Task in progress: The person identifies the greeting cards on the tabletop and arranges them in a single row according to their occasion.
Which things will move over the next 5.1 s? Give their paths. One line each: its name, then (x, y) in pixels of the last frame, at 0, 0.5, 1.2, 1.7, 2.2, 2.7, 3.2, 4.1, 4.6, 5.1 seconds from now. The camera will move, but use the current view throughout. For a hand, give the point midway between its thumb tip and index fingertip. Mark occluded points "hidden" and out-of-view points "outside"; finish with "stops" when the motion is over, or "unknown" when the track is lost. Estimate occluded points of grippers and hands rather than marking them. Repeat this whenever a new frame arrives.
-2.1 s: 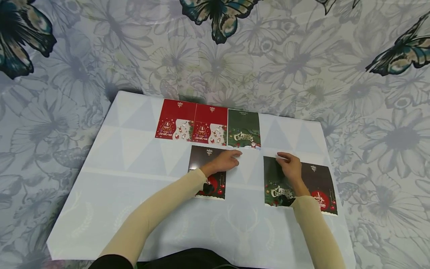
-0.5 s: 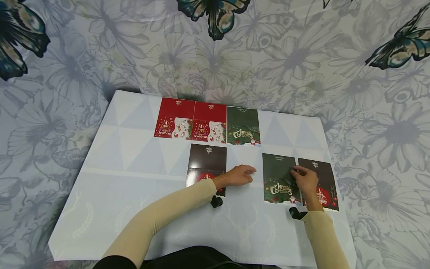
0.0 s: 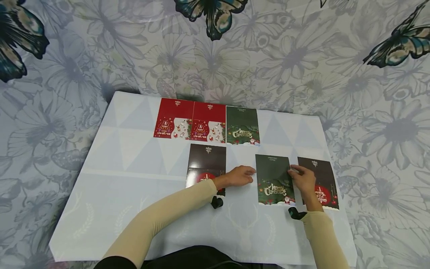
green Christmas card: (275, 180) (274, 180) (271, 180) (270, 178) (268, 169) (266, 166) (265, 160) (267, 147) (267, 141) (273, 134)
left hand: (255, 177) (255, 176) (254, 176) (254, 174) (254, 168) (252, 163) (249, 158) (251, 152) (253, 148) (248, 148)
right hand: (292, 169) (293, 174) (289, 172) (288, 170) (287, 168) (285, 167) (283, 163) (285, 151) (284, 146) (288, 138)

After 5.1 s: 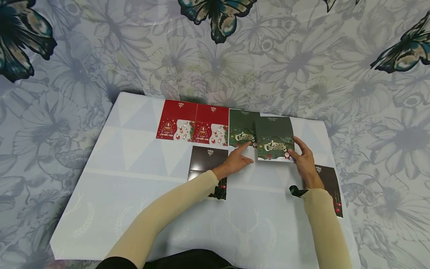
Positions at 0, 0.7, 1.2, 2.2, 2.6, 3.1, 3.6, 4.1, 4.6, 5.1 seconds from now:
left hand: (251, 151) (247, 153) (245, 153) (242, 154) (241, 153) (240, 153) (230, 150) (223, 151) (229, 156) (245, 166)
right hand: (292, 143) (296, 138) (298, 137) (295, 136) (293, 137) (294, 138) (290, 139) (288, 146) (304, 163) (324, 176)

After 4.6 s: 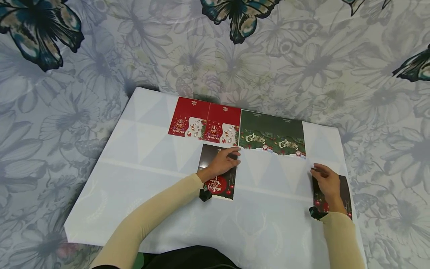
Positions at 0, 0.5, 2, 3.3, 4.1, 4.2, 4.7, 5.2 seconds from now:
dark brown Christmas card with red circle: (332, 198) (332, 198) (327, 196) (301, 187) (280, 185) (277, 185) (266, 183) (261, 180)
left hand: (240, 156) (255, 167) (273, 179) (271, 179) (266, 180) (263, 180) (252, 177) (245, 174)
right hand: (315, 168) (335, 183) (346, 196) (318, 184) (296, 182) (294, 181) (285, 180) (278, 179)

